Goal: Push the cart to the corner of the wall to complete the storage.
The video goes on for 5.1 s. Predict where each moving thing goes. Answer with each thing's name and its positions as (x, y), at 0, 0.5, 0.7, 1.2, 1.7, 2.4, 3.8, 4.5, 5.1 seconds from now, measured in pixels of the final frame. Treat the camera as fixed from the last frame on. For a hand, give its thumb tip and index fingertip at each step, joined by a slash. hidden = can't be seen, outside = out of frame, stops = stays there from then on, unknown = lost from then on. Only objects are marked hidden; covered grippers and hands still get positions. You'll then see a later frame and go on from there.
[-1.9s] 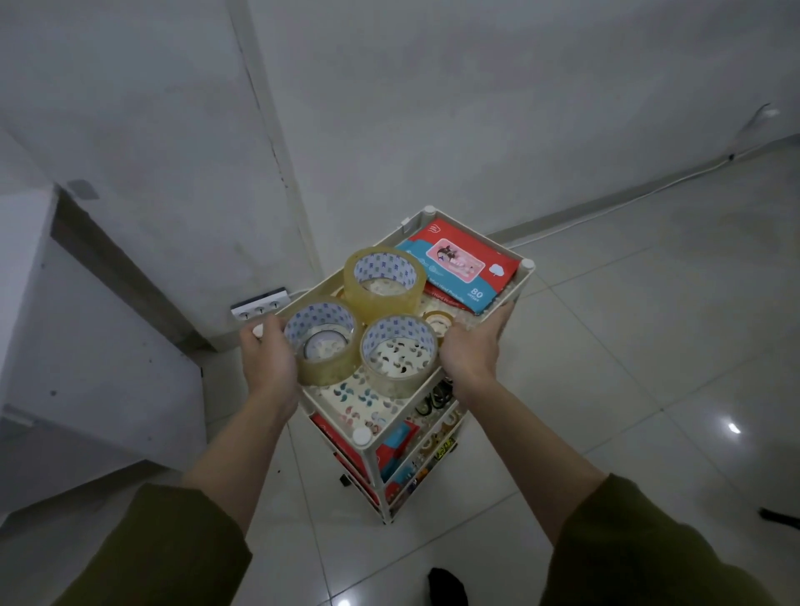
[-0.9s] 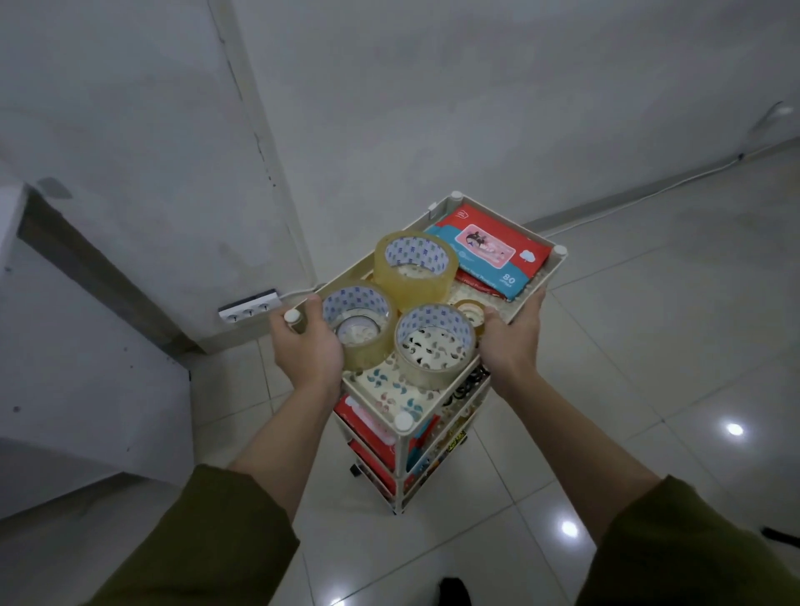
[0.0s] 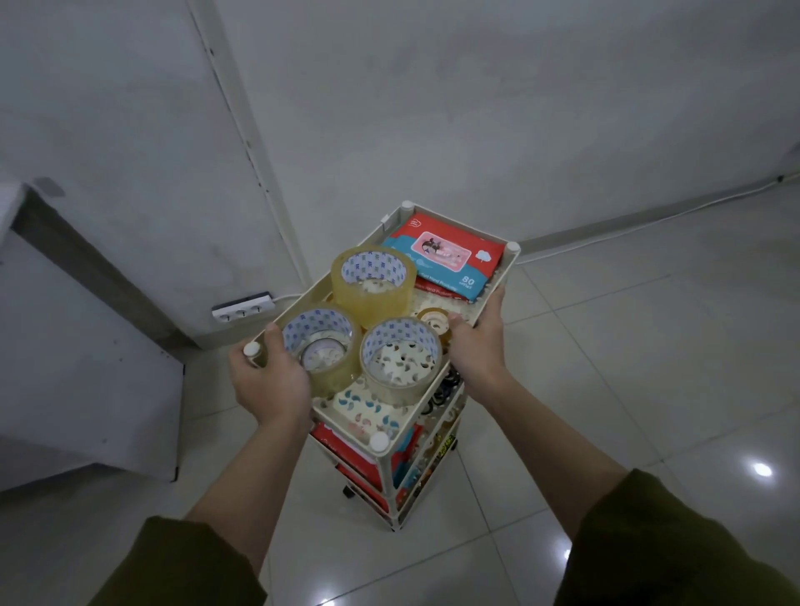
white multi-tier rolling cart: (390, 360) (385, 340) (385, 325) (368, 338) (367, 353) (362, 328) (362, 311) (360, 281) (391, 229)
left hand: (268, 323)/(265, 332) (273, 290)/(278, 303) (279, 270)/(280, 282) (240, 301)/(253, 312) (244, 337)/(252, 336) (251, 318)/(274, 317) (268, 301)/(298, 314) (279, 257)/(300, 265) (324, 206)/(345, 209)
right hand: (448, 311)/(486, 272) (443, 290)/(477, 250) (447, 280)/(485, 244) (427, 299)/(466, 259) (435, 296)/(454, 273) (430, 294)/(447, 272) (444, 283)/(412, 290) (425, 243)/(407, 249) (452, 199)/(433, 205)

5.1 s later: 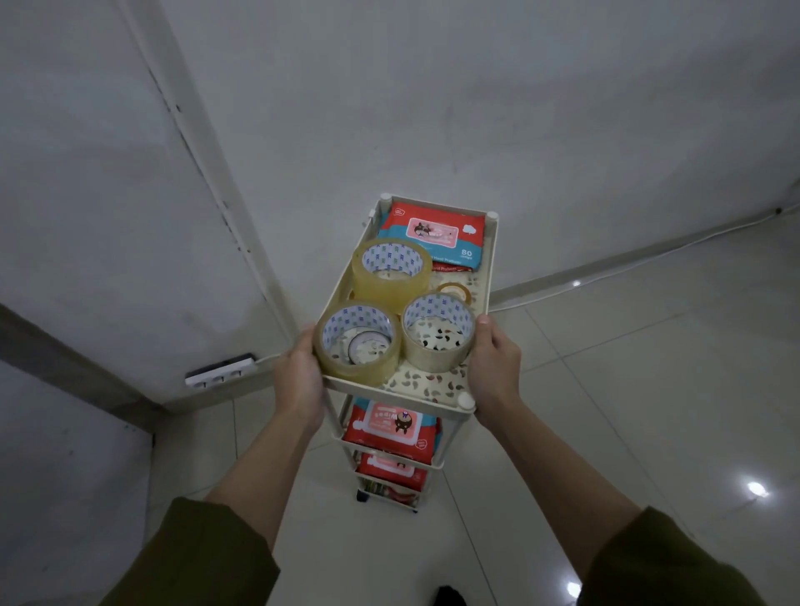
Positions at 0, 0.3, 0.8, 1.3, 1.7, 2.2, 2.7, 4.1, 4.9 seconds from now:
white multi-tier rolling cart: (406, 354) (418, 316) (419, 275) (405, 245) (411, 251) (428, 258) (442, 256) (440, 248) (418, 237)
left hand: (318, 324)/(346, 333) (334, 289)/(360, 287) (337, 243)/(360, 243) (329, 206)/(350, 207) (331, 218)/(349, 220) (317, 240)/(332, 246) (350, 250)/(369, 248) (349, 234)/(375, 260) (319, 218)/(349, 247)
right hand: (484, 314)/(458, 317) (485, 278)/(462, 282) (473, 240)/(472, 245) (456, 224)/(459, 229) (464, 233)/(461, 235) (491, 187)/(502, 175) (480, 169)/(484, 179) (494, 169)/(490, 185) (470, 154)/(464, 172)

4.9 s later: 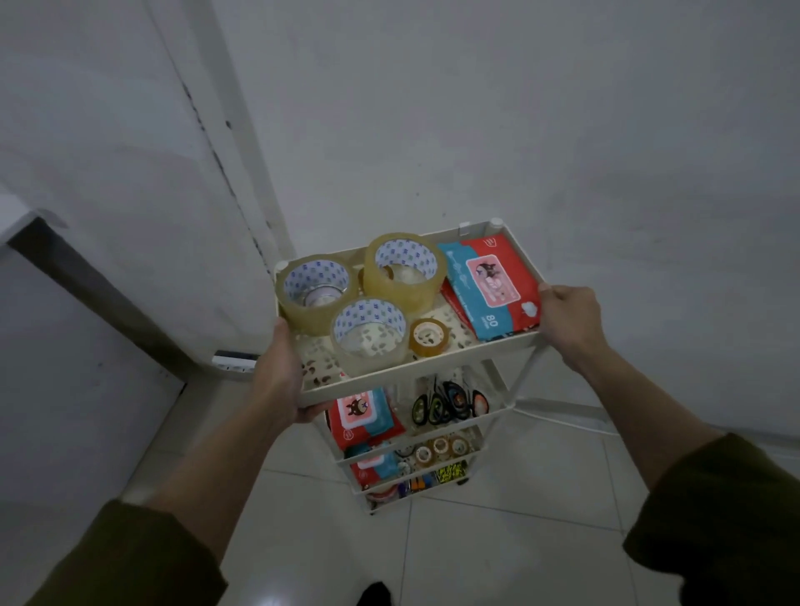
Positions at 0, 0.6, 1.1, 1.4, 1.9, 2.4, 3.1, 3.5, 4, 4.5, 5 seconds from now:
white multi-tier rolling cart: (412, 369) (428, 361) (428, 341) (426, 332) (405, 313) (375, 309) (350, 314) (343, 308) (332, 299) stops
left hand: (284, 309)/(321, 347) (299, 315)/(335, 350) (306, 278)/(336, 314) (315, 257)/(340, 294) (308, 228)/(327, 272) (271, 224)/(289, 266) (236, 256)/(260, 276) (229, 240)/(247, 266) (217, 232)/(238, 257) (287, 298)/(238, 238) (280, 277)/(256, 221)
right hand: (544, 280)/(531, 297) (555, 275)/(540, 289) (554, 269)/(540, 282) (558, 268)/(546, 280) (534, 259)/(526, 269) (499, 256)/(489, 269) (474, 253)/(466, 272) (462, 258)/(445, 266) (442, 244)/(432, 253) (384, 293)/(440, 228) (382, 291)/(447, 234)

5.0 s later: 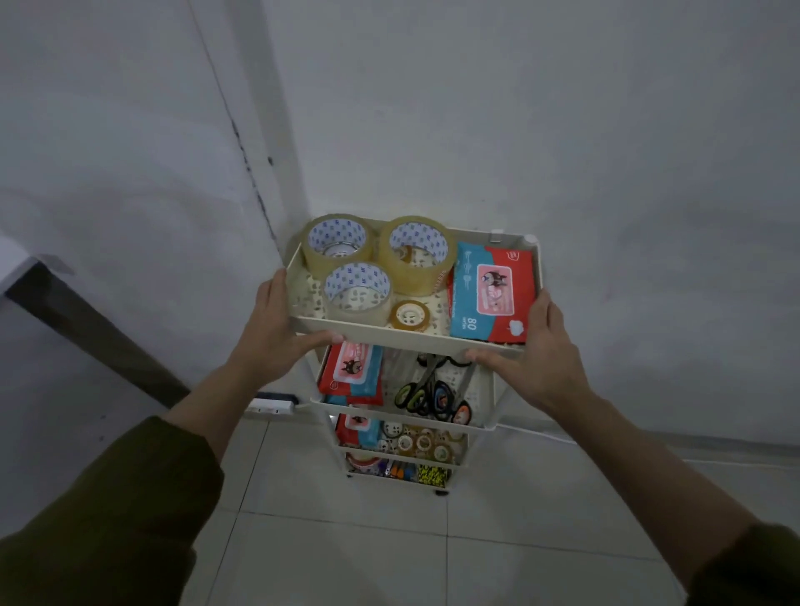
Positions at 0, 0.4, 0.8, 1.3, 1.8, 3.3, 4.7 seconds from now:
white multi-tier rolling cart: (408, 356) (415, 362) (418, 375) (412, 365) (412, 362) (405, 408) (427, 431)
left hand: (344, 335)/(310, 271) (354, 343)/(311, 281) (348, 344)/(284, 281) (329, 406)/(332, 402) (331, 407)/(329, 402) (347, 457)/(350, 456) (456, 478)/(459, 475)
right hand: (467, 350)/(533, 281) (479, 350)/(544, 263) (487, 361)/(578, 290) (492, 415)/(496, 413) (495, 407)/(508, 397) (456, 471)/(458, 465) (484, 494)/(488, 472)

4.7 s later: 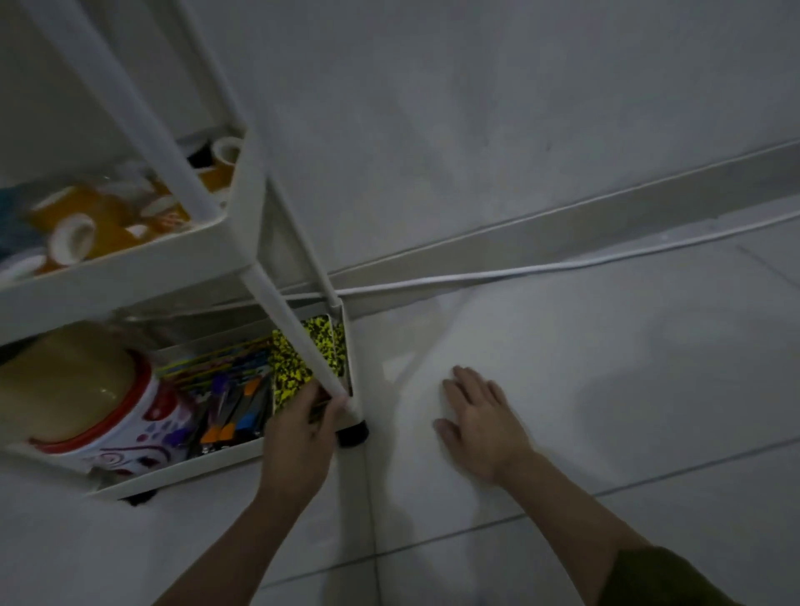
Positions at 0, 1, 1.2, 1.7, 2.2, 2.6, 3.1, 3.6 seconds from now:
white multi-tier rolling cart: (181, 275) (146, 277) (114, 290) (119, 297) (39, 364) (69, 386) (82, 341) (83, 290)
left hand: (342, 393)/(350, 384) (288, 438)/(297, 403) (166, 533)/(174, 523) (11, 566)/(25, 553) (17, 560)/(41, 538) (42, 555)/(52, 522) (33, 562)/(58, 532) (48, 573)/(72, 531)
right hand: (436, 412)/(443, 373) (364, 419)/(376, 379) (330, 405)/(341, 411) (291, 425)/(339, 416) (73, 491)/(91, 467) (82, 488)/(93, 477) (87, 490)/(97, 481) (84, 539)/(105, 508)

